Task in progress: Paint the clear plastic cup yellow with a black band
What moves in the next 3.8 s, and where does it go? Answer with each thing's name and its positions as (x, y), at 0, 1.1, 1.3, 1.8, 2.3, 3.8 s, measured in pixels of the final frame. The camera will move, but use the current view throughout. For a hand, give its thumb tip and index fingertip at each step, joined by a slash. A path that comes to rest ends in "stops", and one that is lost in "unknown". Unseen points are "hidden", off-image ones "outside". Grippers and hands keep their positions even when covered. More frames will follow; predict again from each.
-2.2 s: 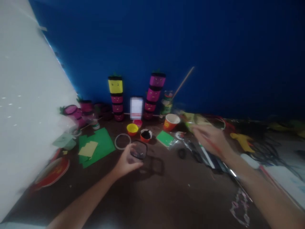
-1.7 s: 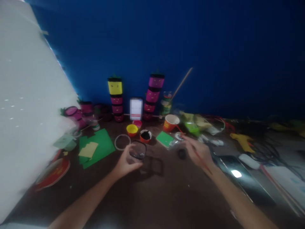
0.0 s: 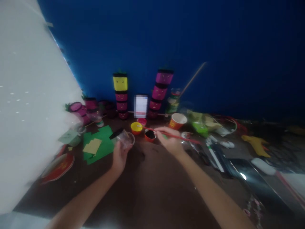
long red paintbrush: (172, 135) (201, 150) (196, 152) (200, 159) hidden (190, 157)
left hand: (119, 141)/(123, 140) (126, 140)/(126, 136) (126, 140)/(126, 136) (127, 141)/(127, 136) (127, 141)/(127, 137) (118, 138)/(131, 139)
right hand: (157, 131)/(155, 130) (196, 138)/(191, 131) (196, 145)/(191, 137) (191, 146)/(188, 139) unknown

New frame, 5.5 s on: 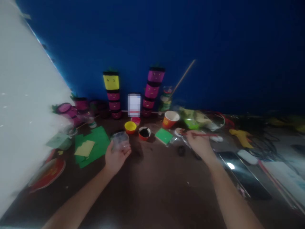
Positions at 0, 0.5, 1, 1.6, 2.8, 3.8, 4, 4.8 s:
long red paintbrush: (200, 134) (202, 149) (209, 124) (196, 141) (152, 124) (165, 167) (166, 167) (166, 171)
right hand: (189, 132)/(187, 135) (189, 141)/(186, 141) (194, 123)/(194, 131) (180, 133)/(175, 136) (140, 124)/(138, 127) (158, 157)/(151, 157) (157, 158)/(151, 157) (159, 160)/(152, 162)

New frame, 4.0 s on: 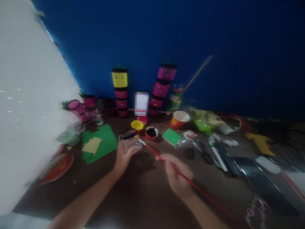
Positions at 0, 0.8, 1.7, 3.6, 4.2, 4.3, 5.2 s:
long red paintbrush: (177, 171) (178, 175) (180, 177) (182, 181) (181, 182) stops
right hand: (167, 160)/(160, 159) (169, 163)/(162, 164) (170, 165)/(163, 164) (172, 167)/(165, 167) (171, 168)/(163, 165) (171, 169)/(163, 165) (170, 170)/(162, 169)

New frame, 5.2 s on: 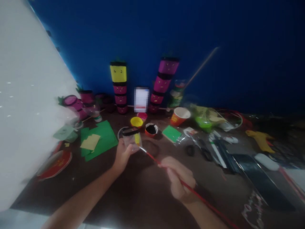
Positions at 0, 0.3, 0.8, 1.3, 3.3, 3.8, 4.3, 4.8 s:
clear plastic cup with black rim: (133, 140) (132, 140) (131, 140) (124, 133) (119, 131) (118, 131) (119, 132) (124, 134)
long red paintbrush: (180, 182) (178, 180) (184, 184) (178, 148) hidden hidden hidden (205, 159)
right hand: (170, 168)/(162, 167) (168, 167)/(160, 165) (171, 169)/(164, 168) (164, 140)/(160, 137) unknown

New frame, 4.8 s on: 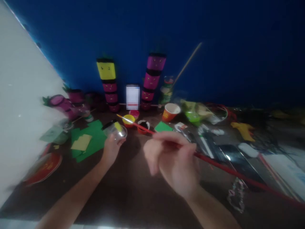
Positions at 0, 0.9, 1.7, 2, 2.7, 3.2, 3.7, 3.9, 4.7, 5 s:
clear plastic cup with black rim: (115, 132) (123, 135) (124, 136) (124, 136) (123, 136) (122, 136) (124, 138) (124, 138) (112, 131) (114, 130)
long red paintbrush: (183, 149) (165, 162) (165, 164) (165, 164) (168, 166) (168, 165) (165, 166) (165, 166) (162, 136) (151, 121)
left hand: (114, 132)/(118, 132) (123, 140)/(127, 132) (124, 142)/(127, 133) (124, 142)/(127, 133) (122, 140)/(127, 133) (121, 139)/(126, 134) (123, 142)/(127, 135) (123, 142)/(127, 135) (108, 132)/(115, 130) (111, 132)/(116, 129)
right hand: (190, 154)/(155, 136) (154, 152)/(147, 151) (156, 153)/(148, 154) (155, 153)/(147, 153) (158, 156)/(151, 156) (159, 154)/(150, 154) (156, 155)/(148, 154) (155, 155)/(147, 154) (147, 127)/(144, 128) (136, 119)/(134, 122)

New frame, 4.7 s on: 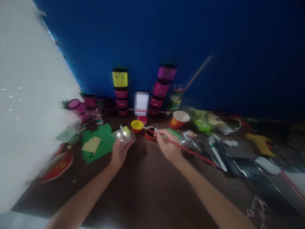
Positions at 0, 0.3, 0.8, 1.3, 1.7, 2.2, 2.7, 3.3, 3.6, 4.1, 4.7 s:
clear plastic cup with black rim: (122, 135) (125, 135) (125, 135) (127, 136) (128, 137) (129, 137) (129, 138) (130, 138) (128, 137) stops
long red paintbrush: (173, 143) (161, 128) (158, 127) (180, 137) (174, 153) (172, 154) (173, 156) (172, 156) (176, 157) (172, 158) (169, 162)
left hand: (119, 136)/(125, 134) (122, 136)/(127, 133) (123, 137)/(126, 133) (125, 137)/(130, 135) (127, 139)/(131, 135) (128, 140)/(132, 136) (128, 140)/(131, 136) (128, 141)/(132, 136) (126, 139)/(131, 136) stops
right hand: (158, 133)/(155, 134) (147, 125)/(145, 128) (144, 125)/(143, 128) (169, 130)/(164, 130) (160, 144)/(154, 144) (159, 145)/(153, 145) (161, 147)/(154, 147) (160, 146)/(153, 146) (163, 147)/(157, 148) (157, 147)/(153, 147) (156, 151)/(151, 153)

